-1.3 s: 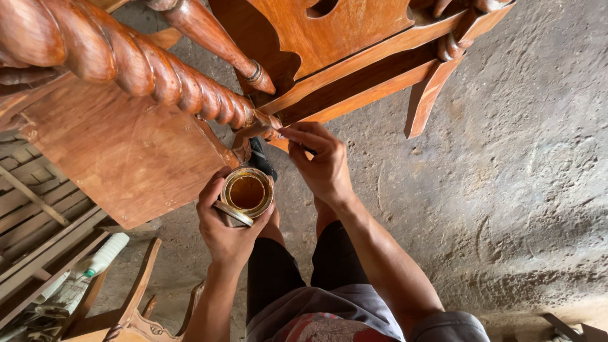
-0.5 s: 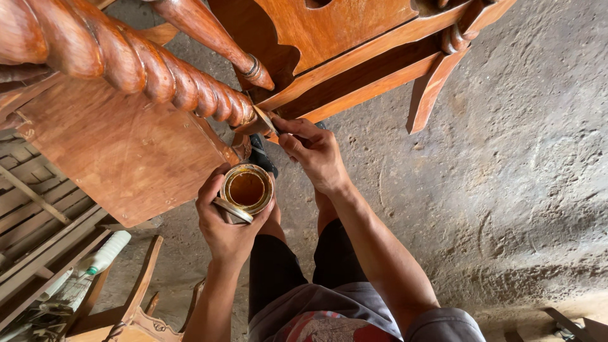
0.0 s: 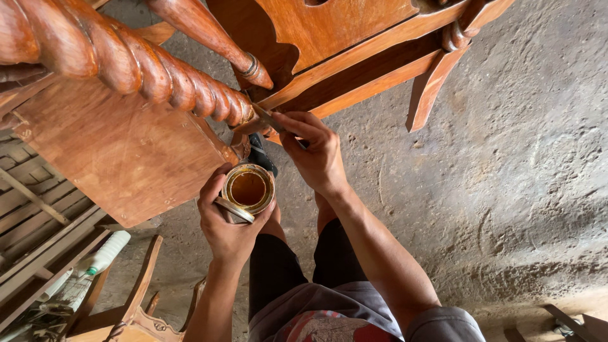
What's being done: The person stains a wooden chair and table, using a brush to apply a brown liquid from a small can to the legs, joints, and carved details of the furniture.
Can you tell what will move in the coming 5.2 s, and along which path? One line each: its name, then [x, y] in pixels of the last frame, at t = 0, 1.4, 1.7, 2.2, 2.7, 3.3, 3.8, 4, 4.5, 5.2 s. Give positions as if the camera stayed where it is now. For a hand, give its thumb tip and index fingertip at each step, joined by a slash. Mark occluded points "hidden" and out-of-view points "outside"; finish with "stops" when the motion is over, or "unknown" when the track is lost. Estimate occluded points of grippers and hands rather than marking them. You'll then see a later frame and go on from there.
small metal can: [248, 190] [244, 196] [238, 203] [264, 243] [355, 320] outside [430, 338] outside outside outside
round metal can lid: [235, 210] [231, 214] [225, 222] [247, 253] [331, 318] outside outside outside outside outside
black-handled knife: [277, 126] [327, 133] [299, 125] [300, 255] [389, 280] [446, 298] [458, 336] [443, 339] outside outside
left hand: [273, 200]/[222, 178] [268, 205]/[214, 184] [262, 213]/[208, 192] [278, 258]/[244, 232] [355, 336]/[345, 295] outside outside outside outside outside
right hand: [284, 134]/[277, 111] [316, 133]/[296, 126] [312, 139]/[300, 124] [306, 257]/[302, 245] [395, 281]/[395, 259] [456, 338]/[421, 280] outside/[425, 318] outside/[412, 321] outside outside

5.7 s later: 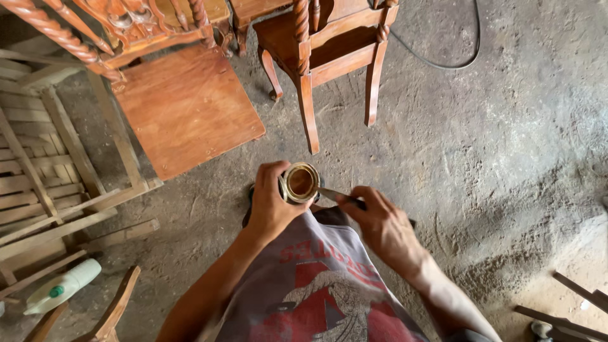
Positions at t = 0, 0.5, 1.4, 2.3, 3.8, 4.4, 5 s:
small metal can: [301, 182] [316, 184] [318, 181] [313, 192] [315, 175] [313, 179] [309, 181]
round metal can lid: [282, 187] [291, 189] [308, 193] [294, 190] [298, 178] [294, 180] [290, 184]
black-handled knife: [350, 199] [360, 191] [338, 194] [369, 178] [345, 180] [354, 193] [368, 191]
left hand: [310, 196]/[287, 164] [315, 190]/[312, 165] [319, 185]/[309, 165] [313, 213]/[312, 168] [319, 192]/[304, 153] [322, 198]/[304, 156] [319, 194]/[298, 159]
right hand: [353, 210]/[337, 198] [359, 193]/[347, 178] [342, 189]/[347, 201] [377, 179]/[360, 174] [355, 182]/[350, 181] [360, 193]/[356, 186] [371, 194]/[370, 191]

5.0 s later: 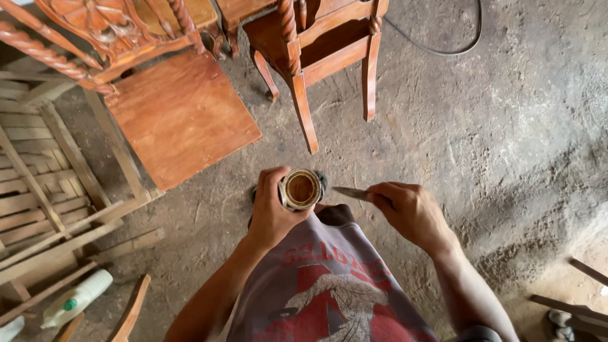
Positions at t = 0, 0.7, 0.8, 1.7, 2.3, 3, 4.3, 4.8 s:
small metal can: [301, 189] [301, 193] [316, 196] [319, 189] [265, 157] [278, 123] [260, 142] [279, 152]
round metal can lid: [282, 194] [285, 196] [301, 198] [273, 175] [254, 159] [275, 120] [257, 143] [274, 151]
black-handled knife: [361, 195] [374, 197] [359, 194] [330, 176] [300, 131] [273, 92] [246, 142] [268, 152]
carved wooden chair with twisted posts: [326, 30] [326, 30] [326, 30] [326, 30] [326, 30] [326, 30] [343, 42] [358, 56]
left hand: [312, 201]/[287, 169] [314, 205]/[290, 173] [327, 213]/[307, 176] [322, 212]/[319, 166] [272, 171]/[254, 127] [287, 136]/[273, 82] [263, 145]/[239, 118] [286, 161]/[262, 127]
right hand: [364, 198]/[363, 195] [378, 208]/[372, 195] [370, 207]/[368, 191] [320, 197]/[310, 191] [302, 127]/[294, 120] [294, 82]/[289, 78] outside [309, 6]/outside

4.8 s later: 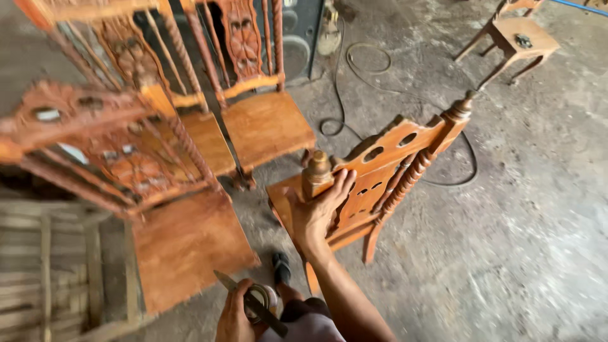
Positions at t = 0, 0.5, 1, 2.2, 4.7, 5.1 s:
small metal can: [262, 302] [270, 341] outside outside [383, 340] [384, 315]
round metal can lid: [257, 302] [266, 340] outside outside outside [383, 320]
black-handled knife: [251, 303] [261, 340] outside outside outside [386, 324]
carved wooden chair with twisted posts: [342, 209] [343, 252] [367, 252] [368, 261] [323, 186] [327, 222]
left hand: [269, 312]/[247, 276] outside/[259, 315] outside/[287, 322] outside [402, 340]/outside [401, 318]/[363, 314]
right hand: [285, 188]/[346, 170] [345, 261]/[396, 255] [454, 248]/[489, 232] [454, 209]/[452, 199] [250, 111]/[257, 108] [300, 183]/[303, 163]

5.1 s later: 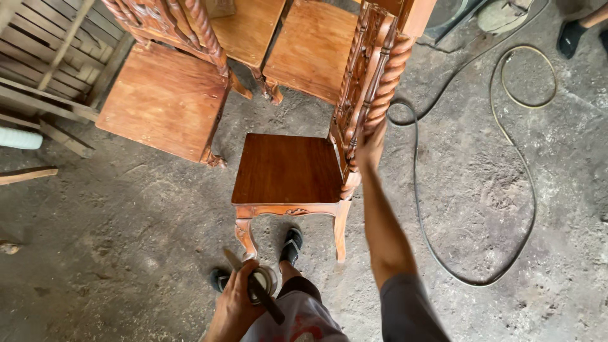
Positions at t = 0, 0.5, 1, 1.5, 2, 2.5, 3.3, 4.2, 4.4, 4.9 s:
small metal can: [263, 282] [257, 296] [273, 310] [290, 331] outside outside outside [274, 328] [277, 293] [294, 214]
round metal can lid: [258, 283] [255, 296] [272, 310] [289, 331] outside outside outside [256, 329] [260, 297] [285, 221]
black-handled knife: [256, 287] [251, 299] [274, 318] [329, 322] outside outside outside outside [327, 312] [325, 218]
left hand: [271, 300]/[252, 261] [264, 313]/[258, 273] [267, 315]/[276, 292] outside/[300, 320] outside outside outside/[297, 339] outside/[262, 305] [287, 313]/[262, 275] [304, 229]/[278, 204]
right hand: [359, 129]/[386, 117] [332, 320]/[346, 316] [284, 325]/[294, 304] outside/[330, 328] outside outside outside outside [329, 317]/[330, 309] [327, 225]/[328, 218]

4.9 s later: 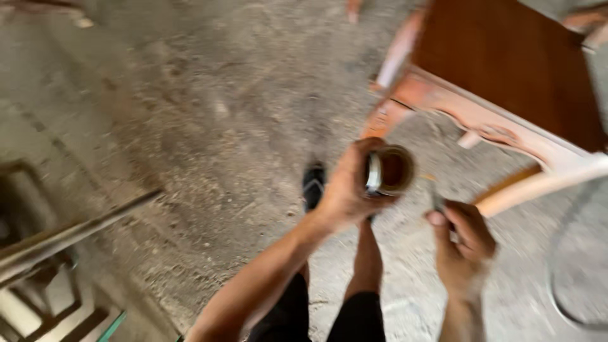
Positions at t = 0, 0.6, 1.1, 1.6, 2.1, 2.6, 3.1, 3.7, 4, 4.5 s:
small metal can: [391, 171] [378, 175] [369, 188] [368, 194] [372, 195] [370, 199] [368, 196] [369, 197] [372, 199] [371, 205]
round metal can lid: [372, 174] [357, 178] [348, 190] [348, 195] [352, 196] [351, 201] [347, 198] [348, 199] [349, 200] [350, 206]
black-handled knife: [438, 201] [454, 166] [455, 138] [456, 134] [452, 128] [441, 136] [452, 128] [454, 126] [434, 142] [446, 139]
left hand: [394, 199]/[375, 144] [386, 199]/[364, 150] [377, 209]/[358, 162] [375, 215]/[359, 167] [380, 217]/[363, 167] [375, 221]/[362, 172] [376, 218]/[357, 168] [377, 220]/[359, 171] [380, 222]/[361, 171] [381, 228]/[361, 178]
right hand: [435, 214]/[444, 205] [449, 172]/[454, 159] [449, 150]/[456, 134] [448, 146]/[459, 131] [446, 141]/[456, 126] [431, 155]/[442, 137] [441, 147]/[453, 128] [447, 147]/[457, 125] [430, 162]/[439, 142] [440, 156]/[449, 136]

